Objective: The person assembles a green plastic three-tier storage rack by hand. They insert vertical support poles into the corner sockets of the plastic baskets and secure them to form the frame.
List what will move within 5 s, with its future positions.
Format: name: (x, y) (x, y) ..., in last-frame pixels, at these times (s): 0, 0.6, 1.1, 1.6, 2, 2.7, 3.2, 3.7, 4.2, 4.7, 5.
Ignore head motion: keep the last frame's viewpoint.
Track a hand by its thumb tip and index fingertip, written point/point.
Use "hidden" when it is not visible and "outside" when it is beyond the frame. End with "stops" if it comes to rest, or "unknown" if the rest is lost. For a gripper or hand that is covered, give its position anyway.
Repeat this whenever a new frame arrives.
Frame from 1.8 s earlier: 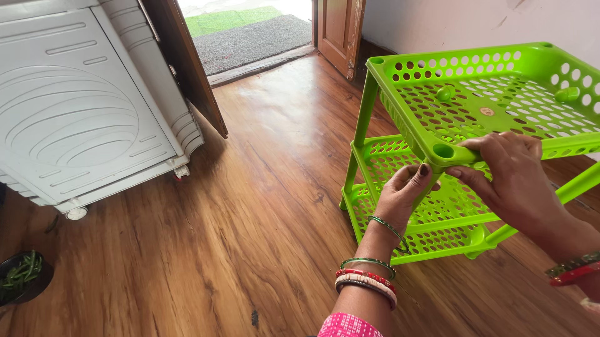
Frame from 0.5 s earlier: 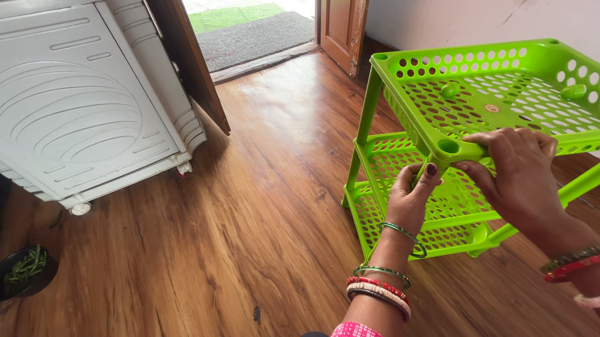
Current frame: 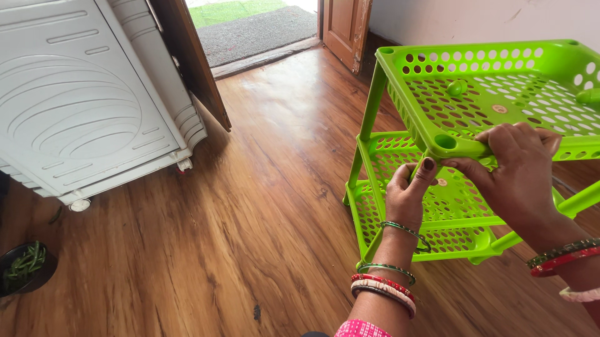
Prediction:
green plastic three-tier rack: (473, 148) (475, 148) (468, 147) (464, 147) (462, 149) (462, 148) (466, 145) (474, 141) (465, 130) (448, 131) (435, 134)
left hand: (427, 161)/(432, 169) (430, 162)/(430, 169) (425, 166)/(407, 139) (432, 161)/(409, 137) (431, 164)/(411, 139) (433, 165)/(416, 137) (419, 158)/(403, 135) (397, 136)/(374, 112) (513, 150)/(535, 114) (509, 147)/(514, 119) (538, 189)/(516, 171)
right hand: (450, 164)/(486, 153) (447, 162)/(483, 152) (460, 155)/(467, 134) (447, 153)/(465, 141) (446, 154)/(467, 143) (451, 150)/(469, 137) (499, 153)/(522, 133) (507, 141)/(537, 139) (535, 149)/(566, 127) (549, 162)/(598, 154) (548, 174)/(591, 138)

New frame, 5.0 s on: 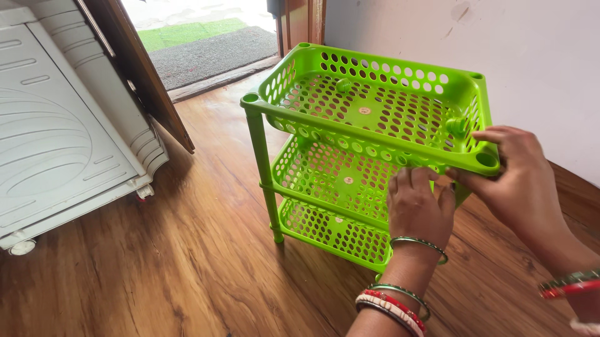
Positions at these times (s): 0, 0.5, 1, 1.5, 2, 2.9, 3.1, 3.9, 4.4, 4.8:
left hand: (450, 187)/(432, 173) (460, 180)/(463, 170) (462, 181)/(443, 184) (484, 173)/(481, 148) (493, 175)/(480, 152) (492, 175)/(479, 146) (485, 174)/(484, 149) (472, 163)/(464, 144) (441, 166)/(407, 123) (463, 168)/(395, 142)
right hand: (455, 173)/(482, 139) (467, 182)/(479, 148) (490, 186)/(478, 176) (493, 180)/(481, 172) (498, 181)/(479, 169) (492, 178)/(477, 161) (496, 182)/(473, 168) (480, 177)/(462, 172) (452, 190)/(458, 178) (454, 186)/(458, 169)

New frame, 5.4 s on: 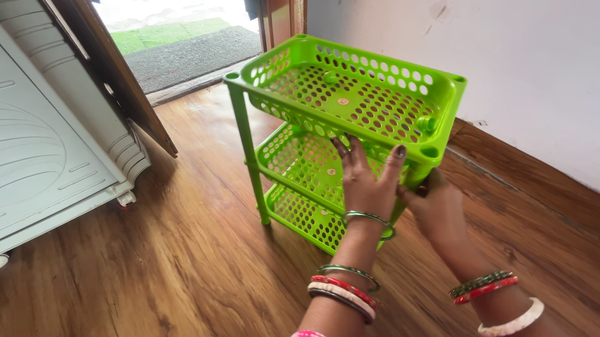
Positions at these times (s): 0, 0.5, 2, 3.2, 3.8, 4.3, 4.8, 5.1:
left hand: (402, 151)/(346, 134) (437, 186)/(360, 156) (318, 160)/(301, 121) (408, 159)/(402, 132) (419, 150)/(404, 137) stops
right hand: (398, 186)/(414, 175) (394, 206)/(398, 188) (438, 137)/(440, 99) (437, 148)/(426, 133) (435, 146)/(415, 139) (436, 149)/(419, 137) (441, 149)/(419, 137) (436, 153)/(419, 146)

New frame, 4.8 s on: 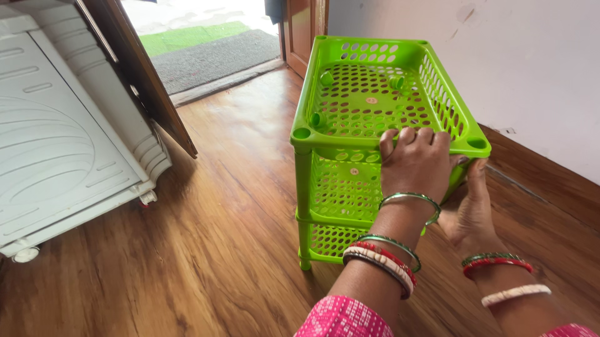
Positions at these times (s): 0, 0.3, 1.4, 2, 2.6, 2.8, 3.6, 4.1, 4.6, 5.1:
green plastic three-tier rack: (369, 142) (370, 142) (370, 140) (370, 140) (367, 140) (367, 139) (366, 137) (367, 141) (382, 145) (376, 150)
left hand: (465, 158)/(444, 146) (467, 161)/(444, 148) (466, 154)/(448, 143) (442, 155)/(438, 143) (434, 151)/(432, 139) (433, 158)/(432, 140) (469, 205)/(420, 174) (453, 189)/(432, 177) (393, 198)/(375, 175) (337, 185)/(320, 154)
right hand: (489, 161)/(460, 148) (482, 165)/(459, 157) (498, 164)/(450, 150) (449, 180)/(448, 158) (441, 173)/(442, 155) (439, 182)/(441, 160) (448, 117)/(435, 122) (453, 125)/(439, 126) (423, 132)/(418, 128) (381, 134)/(393, 141)

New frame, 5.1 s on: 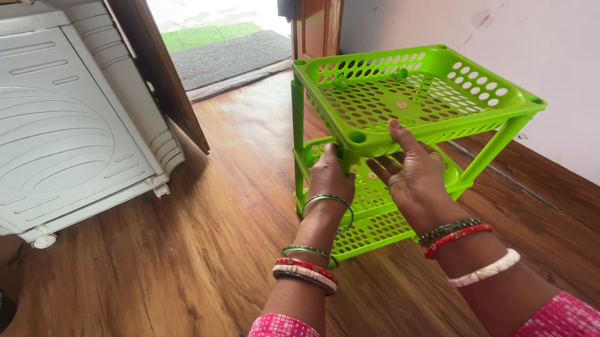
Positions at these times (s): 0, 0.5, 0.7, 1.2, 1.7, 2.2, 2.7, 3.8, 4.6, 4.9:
green plastic three-tier rack: (389, 142) (392, 139) (393, 138) (386, 134) (381, 135) stops
left hand: (351, 175)/(336, 146) (404, 153)/(405, 121) (417, 137)/(420, 116) (435, 119)/(432, 115) (444, 116)/(443, 112) (443, 135)/(429, 116) (452, 123)/(449, 121) (454, 122)/(453, 122) (462, 131)/(449, 123) (385, 101)/(351, 80)
right hand: (395, 126)/(405, 135) (419, 119)/(399, 123) (432, 127)/(406, 127) (521, 133)/(542, 124) (499, 120)/(507, 111) (513, 132)/(493, 128) (520, 129)/(489, 129) (530, 131)/(495, 133) (521, 89)/(486, 109) (492, 105)/(483, 113)

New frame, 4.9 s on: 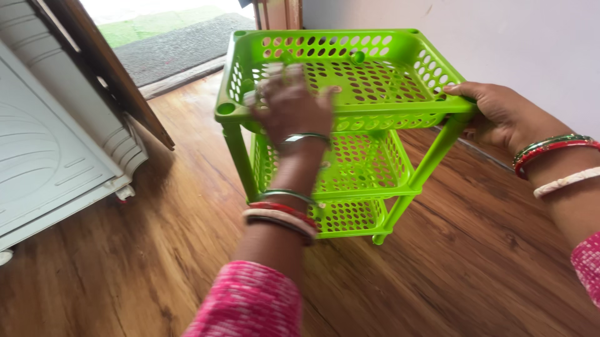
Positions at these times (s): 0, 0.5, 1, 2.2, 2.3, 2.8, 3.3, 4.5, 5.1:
left hand: (333, 88)/(294, 66) (258, 97)/(232, 101) (259, 97)/(232, 98) (256, 133)/(241, 120) (256, 133)/(241, 121) (250, 133)/(218, 108) (361, 82)/(319, 130) (426, 86)/(407, 98) (417, 95)/(404, 93)
right hand: (448, 86)/(441, 96) (455, 96)/(451, 99) (457, 97)/(460, 103) (371, 118)/(375, 100) (370, 117)/(376, 99) (368, 124)/(371, 108) (395, 115)/(401, 87) (485, 100)/(458, 105) (464, 72)/(434, 87)

